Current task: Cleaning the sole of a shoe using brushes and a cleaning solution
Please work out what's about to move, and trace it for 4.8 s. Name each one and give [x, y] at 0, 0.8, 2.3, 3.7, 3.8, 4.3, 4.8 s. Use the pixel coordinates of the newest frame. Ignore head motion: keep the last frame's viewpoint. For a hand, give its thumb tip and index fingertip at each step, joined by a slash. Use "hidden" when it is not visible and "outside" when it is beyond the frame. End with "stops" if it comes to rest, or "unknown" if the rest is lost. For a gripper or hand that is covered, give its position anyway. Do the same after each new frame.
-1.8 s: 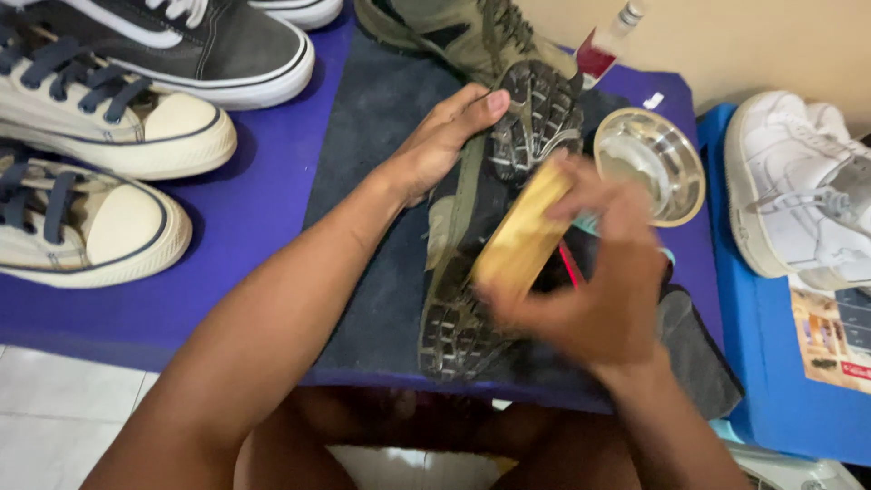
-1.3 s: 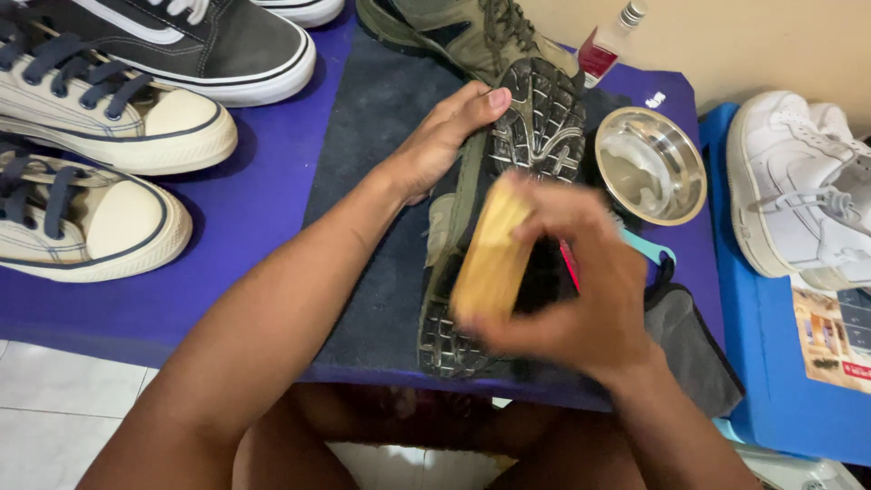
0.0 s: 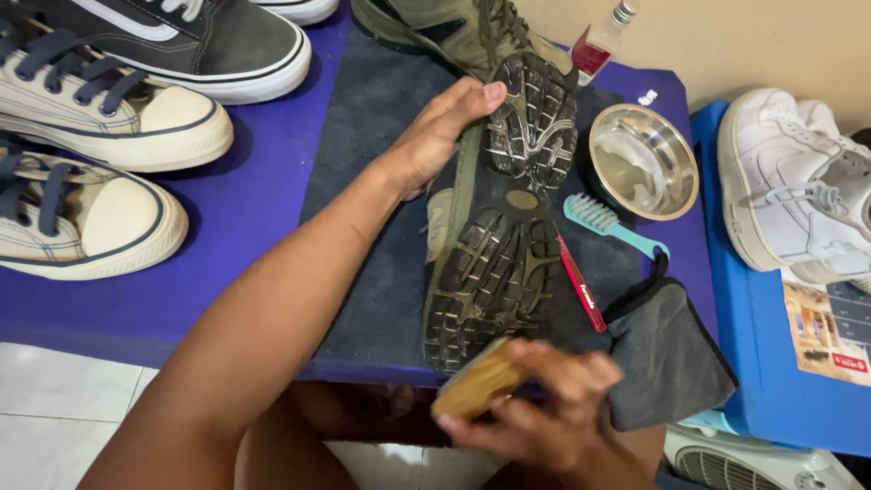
olive hiking shoe with black sole: [501, 212] [503, 210] [492, 197] [488, 220] [497, 222] [487, 226] [479, 231]
wooden scrub brush: [479, 381] [564, 348] [491, 281] [519, 122] [550, 77] [576, 33] [711, 12]
left hand: [496, 86]/[479, 116] [492, 90]/[474, 113] [496, 92]/[483, 116] [490, 98]/[489, 115] [490, 103]/[487, 114] [475, 67]/[517, 79] [479, 70]/[515, 105]
right hand: [445, 421]/[498, 405] [479, 401]/[563, 369] [439, 350]/[496, 260] [499, 212]/[579, 124] [523, 148]/[621, 63] [495, 116]/[588, 22] [532, 224]/[602, 118]

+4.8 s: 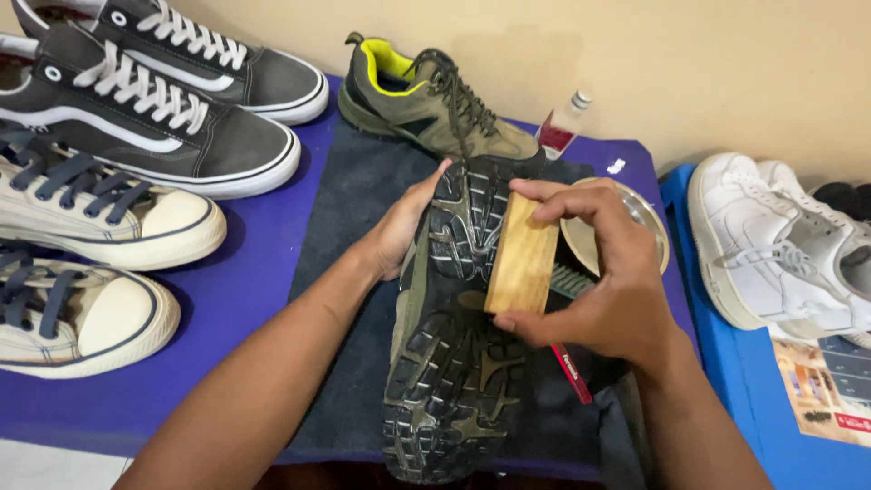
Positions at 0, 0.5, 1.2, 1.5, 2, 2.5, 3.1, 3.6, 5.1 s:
wooden scrub brush: [523, 255] [539, 270] [613, 419] [619, 371] [606, 365] [587, 372] stops
red toothbrush: [565, 362] [565, 362] [565, 362] [565, 362] [565, 362] [565, 362] [527, 347] [504, 435] [423, 436]
left hand: [449, 165]/[485, 192] [451, 168]/[485, 187] [438, 154]/[484, 196] [439, 155]/[484, 191] [439, 153]/[485, 189] [438, 154]/[483, 190] [438, 157]/[487, 181] [429, 172]/[487, 201] [456, 181]/[488, 205]
right hand: [494, 314]/[544, 224] [483, 298]/[534, 237] [645, 406]/[621, 345] [582, 357]/[681, 311] [567, 366]/[645, 330] [575, 353]/[599, 324] [553, 335]/[542, 314] [522, 375]/[564, 369] [447, 399]/[502, 373]

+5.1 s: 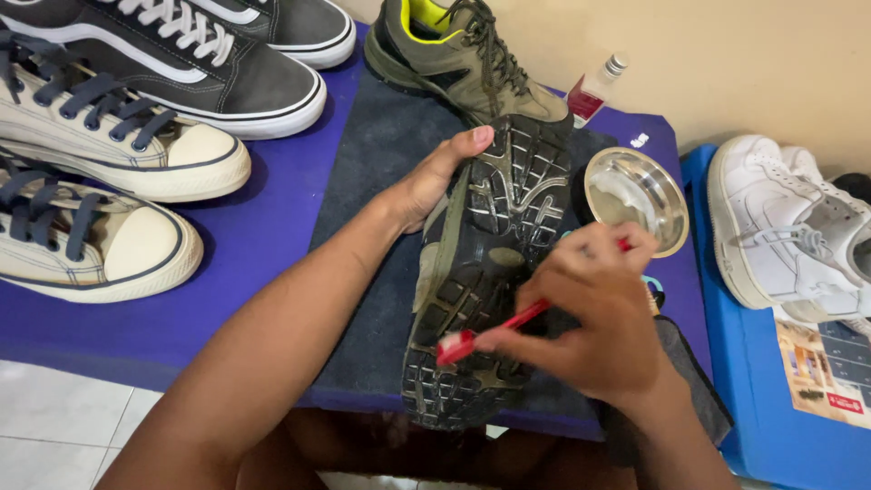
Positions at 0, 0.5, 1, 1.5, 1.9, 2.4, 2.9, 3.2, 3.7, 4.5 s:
red toothbrush: [529, 313] [541, 265] [543, 258] [523, 288] [480, 379] [507, 412] [547, 408] [551, 411] [562, 411] [545, 437]
right hand: [472, 343]/[527, 322] [486, 296]/[539, 270] [486, 282]/[545, 263] [464, 304]/[530, 294] [426, 394]/[495, 373] [455, 428]/[525, 407] [500, 423]/[543, 406] [492, 429]/[546, 413] [489, 420]/[553, 412] [497, 423]/[539, 428]

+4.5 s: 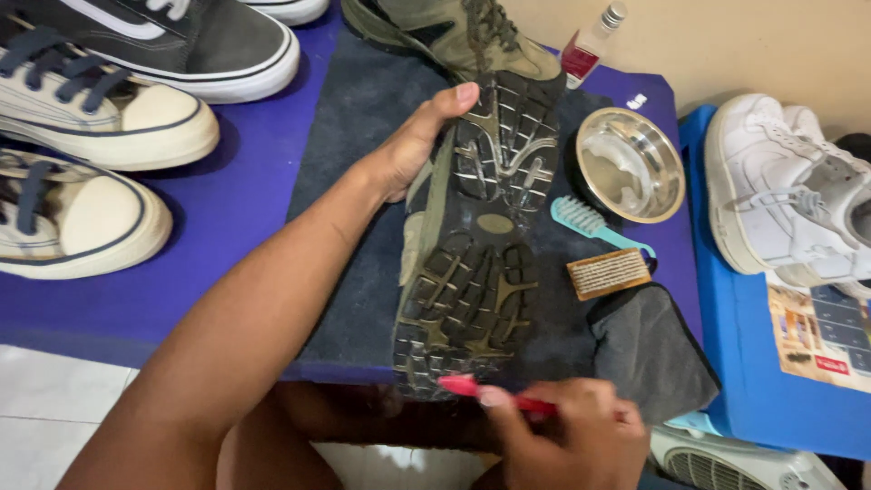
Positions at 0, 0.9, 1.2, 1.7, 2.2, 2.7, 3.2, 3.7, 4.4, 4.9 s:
red toothbrush: [531, 404] [576, 376] [555, 385] [594, 305] [599, 299] [607, 306] [615, 291] [608, 290] [580, 225] [593, 253]
right hand: [485, 392]/[528, 396] [529, 361]/[566, 374] [510, 365]/[546, 380] [554, 289]/[595, 305] [555, 286]/[594, 299] [560, 301]/[608, 307] [560, 293]/[633, 300] [555, 304]/[597, 299] [525, 225]/[565, 232] [547, 242]/[581, 276]

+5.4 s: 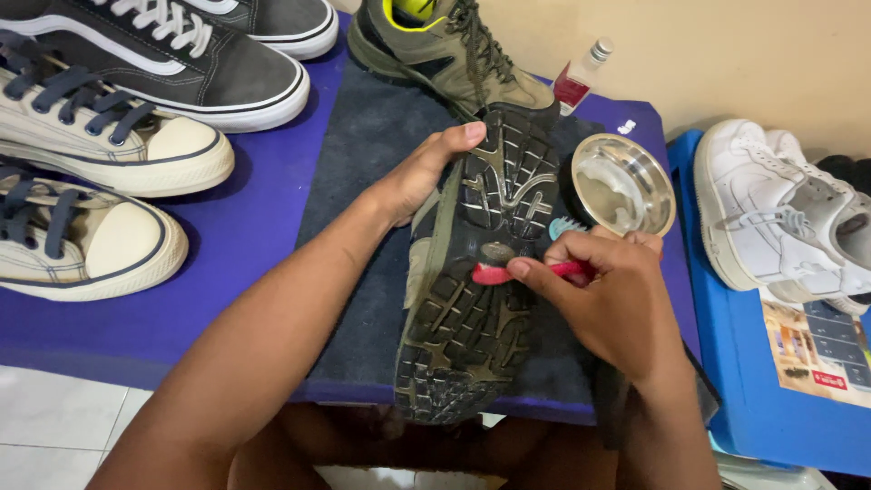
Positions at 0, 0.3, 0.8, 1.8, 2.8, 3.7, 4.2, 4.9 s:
olive hiking shoe with black sole: [476, 260] [474, 265] [474, 265] [478, 265] [474, 270] [475, 271] [470, 273] [472, 279]
red toothbrush: [563, 269] [564, 256] [566, 254] [609, 194] [593, 216] [561, 182] [561, 157] [612, 130]
right hand: [512, 267]/[559, 292] [510, 254]/[552, 274] [513, 251]/[543, 267] [563, 190]/[601, 201] [542, 236]/[581, 229] [500, 230]/[548, 186] [495, 176]/[551, 168] [556, 120]/[596, 145]

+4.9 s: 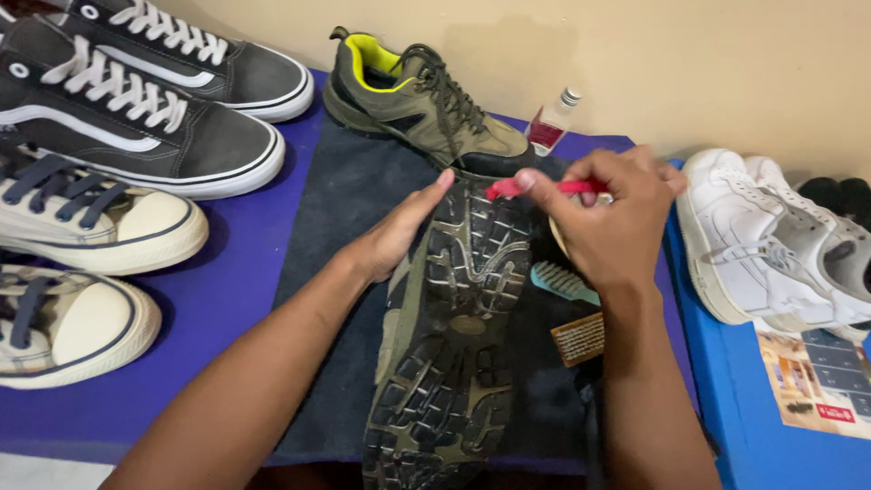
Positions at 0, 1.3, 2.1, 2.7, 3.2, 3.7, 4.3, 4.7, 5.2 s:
olive hiking shoe with black sole: [452, 335] [442, 332] [445, 331] [449, 333] [446, 332] [446, 333] [447, 328] [455, 339] [457, 359]
red toothbrush: [578, 186] [591, 213] [576, 173] [538, 171] [577, 233] [540, 240] [572, 296] [520, 388] [512, 389]
left hand: [449, 178]/[484, 215] [453, 161]/[478, 197] [458, 167]/[483, 190] [466, 166]/[484, 180] [445, 171]/[485, 196] [450, 175]/[485, 210] [446, 172]/[489, 194] [457, 175]/[490, 216] [481, 180]/[423, 243]
right hand: [523, 178]/[565, 200] [523, 224]/[577, 224] [519, 157]/[539, 188] [513, 181]/[500, 185] [539, 285]/[552, 276] [464, 269]/[524, 238] [584, 308]/[562, 318] [412, 462]/[515, 357] [407, 461]/[498, 379]

